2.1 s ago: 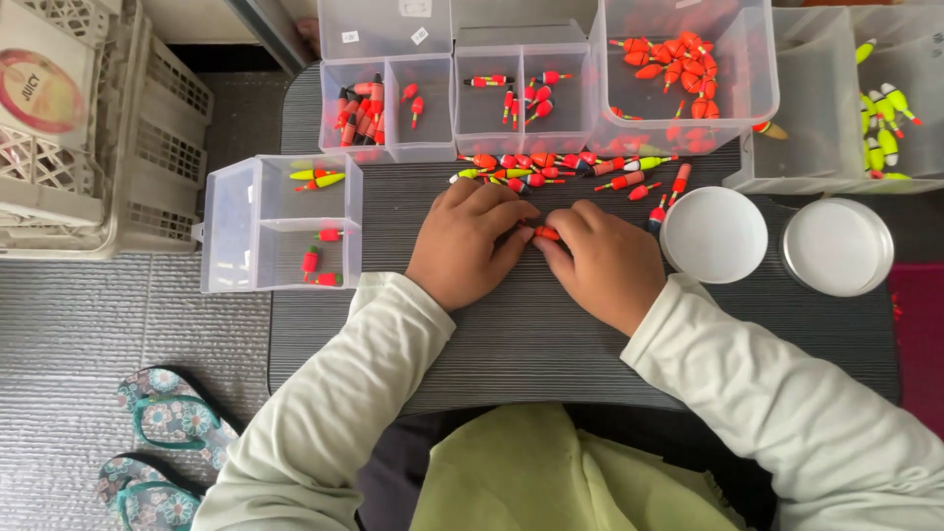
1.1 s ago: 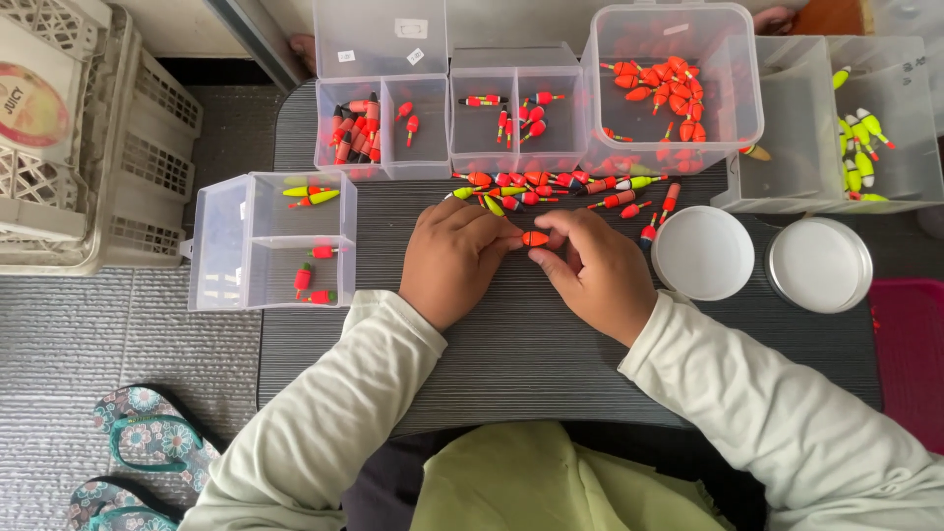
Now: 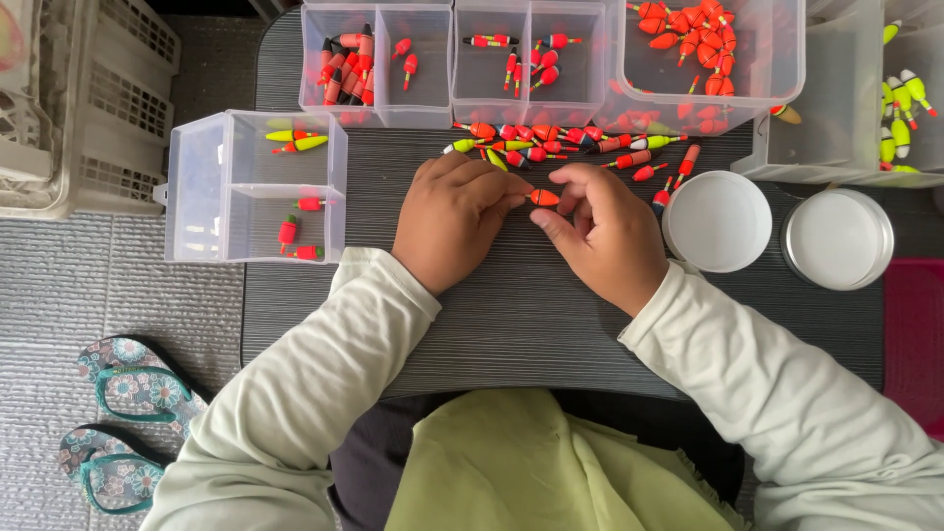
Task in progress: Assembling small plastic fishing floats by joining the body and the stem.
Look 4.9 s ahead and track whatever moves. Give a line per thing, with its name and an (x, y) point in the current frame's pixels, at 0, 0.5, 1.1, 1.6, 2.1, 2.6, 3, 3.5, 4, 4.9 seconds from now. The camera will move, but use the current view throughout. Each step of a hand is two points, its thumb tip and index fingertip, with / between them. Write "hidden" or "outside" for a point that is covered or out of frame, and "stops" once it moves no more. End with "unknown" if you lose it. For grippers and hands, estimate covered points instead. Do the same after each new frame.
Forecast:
orange oval float: (543, 198) (541, 203) (541, 204) (543, 203) (568, 191) hidden hidden hidden hidden hidden
orange cylindrical float with black tip: (631, 159) (631, 159) (631, 159) (631, 159) (631, 159) (627, 162) (555, 192) (541, 195) (540, 201) (536, 202)
left hand: (523, 195)/(519, 193) (525, 201)/(521, 197) (530, 205)/(525, 197) (527, 202)/(523, 196) (532, 206)/(533, 175) (520, 198)/(525, 175) (533, 209)/(525, 184) (518, 198)/(519, 195) (506, 205)/(512, 205) (507, 203)/(512, 199)
right hand: (542, 208)/(553, 186) (549, 202)/(552, 202) (545, 205)/(551, 196) (545, 207)/(548, 195) (569, 194)/(579, 168) (642, 166)/(648, 146) (576, 194)/(567, 176) (557, 198)/(552, 181) (555, 204)/(564, 191) (550, 204)/(565, 208)

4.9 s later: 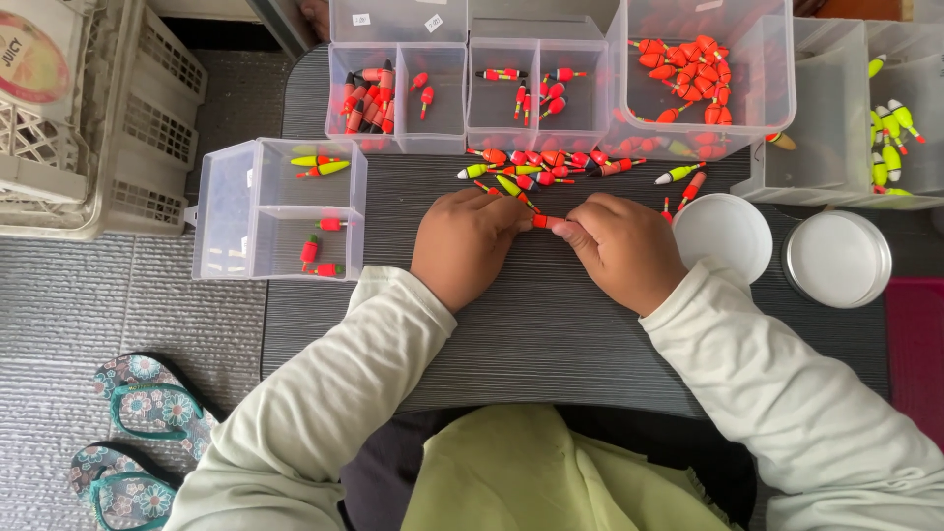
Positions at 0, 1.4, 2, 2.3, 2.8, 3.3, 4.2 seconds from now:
orange cylindrical float with black tip: (546, 223) (547, 213) (547, 219) (544, 209) (355, 84) hidden hidden
left hand: (518, 223)/(523, 220) (520, 216)/(523, 211) (521, 220)/(525, 214) (515, 213)/(519, 207) (355, 115)/(351, 130) (516, 226)/(506, 199) (528, 225)/(528, 209)
right hand: (559, 224)/(574, 228) (564, 220)/(570, 204) (564, 215)/(572, 218) (563, 216)/(567, 200) (568, 208)/(572, 172) (561, 205)/(567, 190) (548, 220)/(547, 220)

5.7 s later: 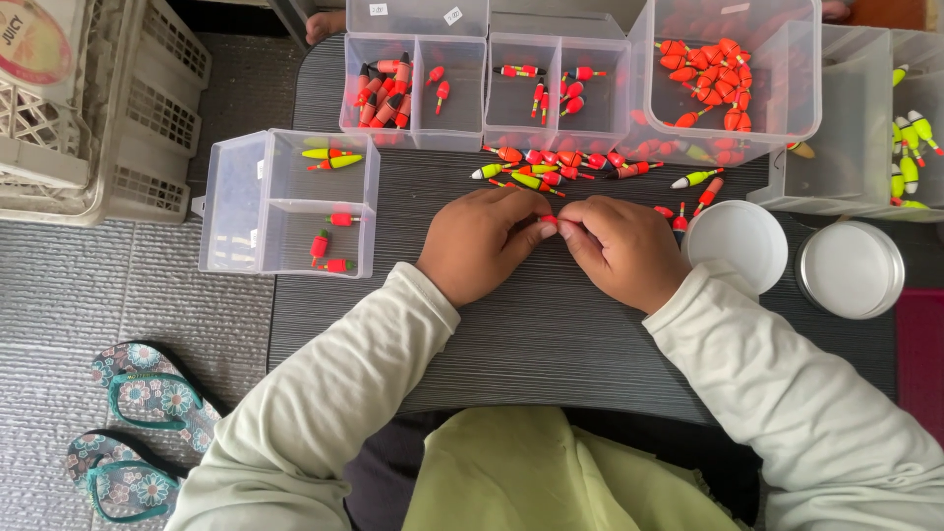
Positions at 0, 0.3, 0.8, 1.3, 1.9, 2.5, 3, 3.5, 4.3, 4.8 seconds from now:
small red float: (549, 221) (546, 222) (546, 220) (550, 217) (548, 221) (551, 218) (554, 220) (563, 80) hidden hidden
left hand: (546, 224)/(548, 213) (544, 231)/(548, 210) (549, 225)/(549, 210) (548, 225)/(546, 209) (550, 223)/(546, 213) (550, 215)/(552, 206) (556, 227)/(556, 211) (541, 88)/(543, 85) (566, 92)/(568, 61) (487, 190)/(481, 179)

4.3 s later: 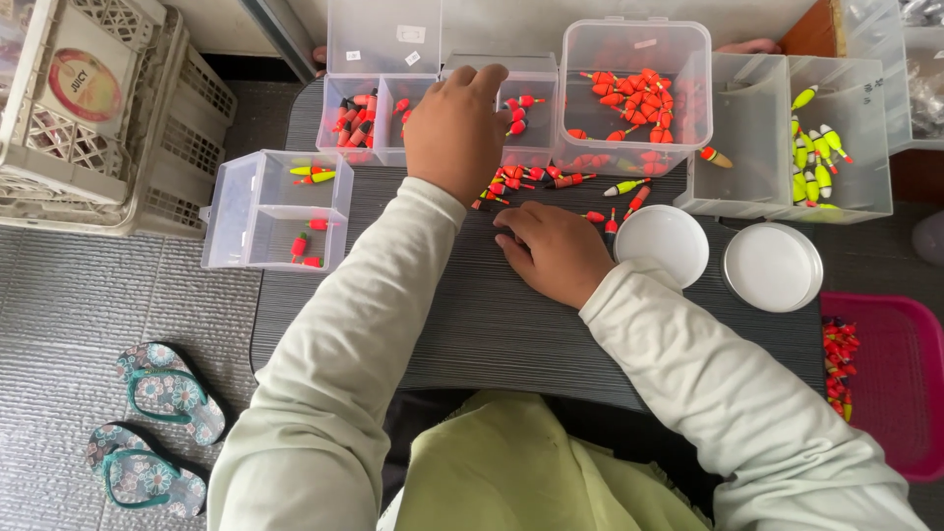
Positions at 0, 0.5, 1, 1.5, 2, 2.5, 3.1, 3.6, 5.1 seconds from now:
yellow float with white tip: (449, 183) (451, 184) (490, 215) (493, 219) (488, 221) (495, 220) stops
left hand: (496, 116)/(495, 91) (437, 199)/(434, 190) (481, 223)/(480, 206) (479, 215)/(486, 212) (480, 227)/(486, 210) (482, 217)/(489, 212) (481, 216)/(489, 214) (482, 226)/(487, 212) (487, 214)/(491, 209)
right hand: (504, 239)/(501, 226) (504, 236)/(498, 218) (507, 217)/(504, 200) (509, 219)/(504, 214) (506, 221)/(504, 220) (508, 222)/(505, 219) (508, 221)/(506, 219) (509, 221)/(508, 227) (508, 216)/(511, 230)

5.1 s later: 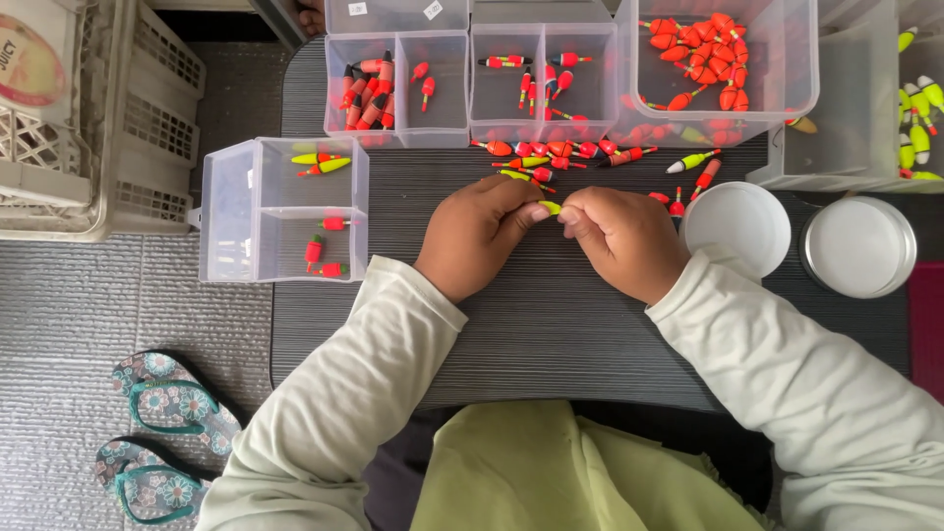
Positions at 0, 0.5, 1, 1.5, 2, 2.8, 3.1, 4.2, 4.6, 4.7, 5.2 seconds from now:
yellow float with white tip: (550, 208) (541, 203) (548, 203) (642, 215) hidden hidden hidden hidden hidden hidden hidden
yellow float with white tip: (690, 161) (690, 161) (690, 161) (690, 161) (690, 161) (631, 192) (580, 212) (561, 210) stops
right hand: (568, 207)/(568, 222) (564, 207)/(561, 210) (571, 211)/(562, 203) (681, 226)/(677, 216) (812, 175)/(810, 148) (637, 194)/(640, 184) (597, 225)/(599, 206) (573, 201)/(573, 207) (563, 214)/(569, 200) (563, 212)/(567, 202) (567, 213)/(571, 210)

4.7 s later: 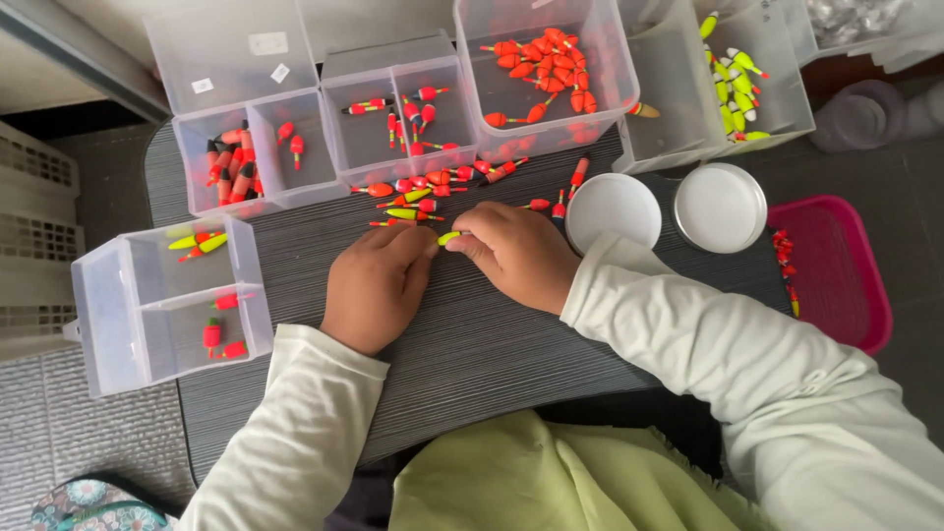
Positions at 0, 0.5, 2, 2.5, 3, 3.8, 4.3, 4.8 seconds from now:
yellow float with white tip: (450, 237) (448, 241) (606, 170) hidden hidden hidden hidden hidden
orange cylindrical float with black tip: (500, 171) (500, 171) (500, 171) (500, 171) (493, 196) (438, 250) stops
right hand: (452, 241)/(456, 229) (456, 241)/(462, 235) (637, 176)/(639, 178) (549, 223)/(556, 204) (511, 204)/(506, 184) (465, 252)/(460, 246) stops

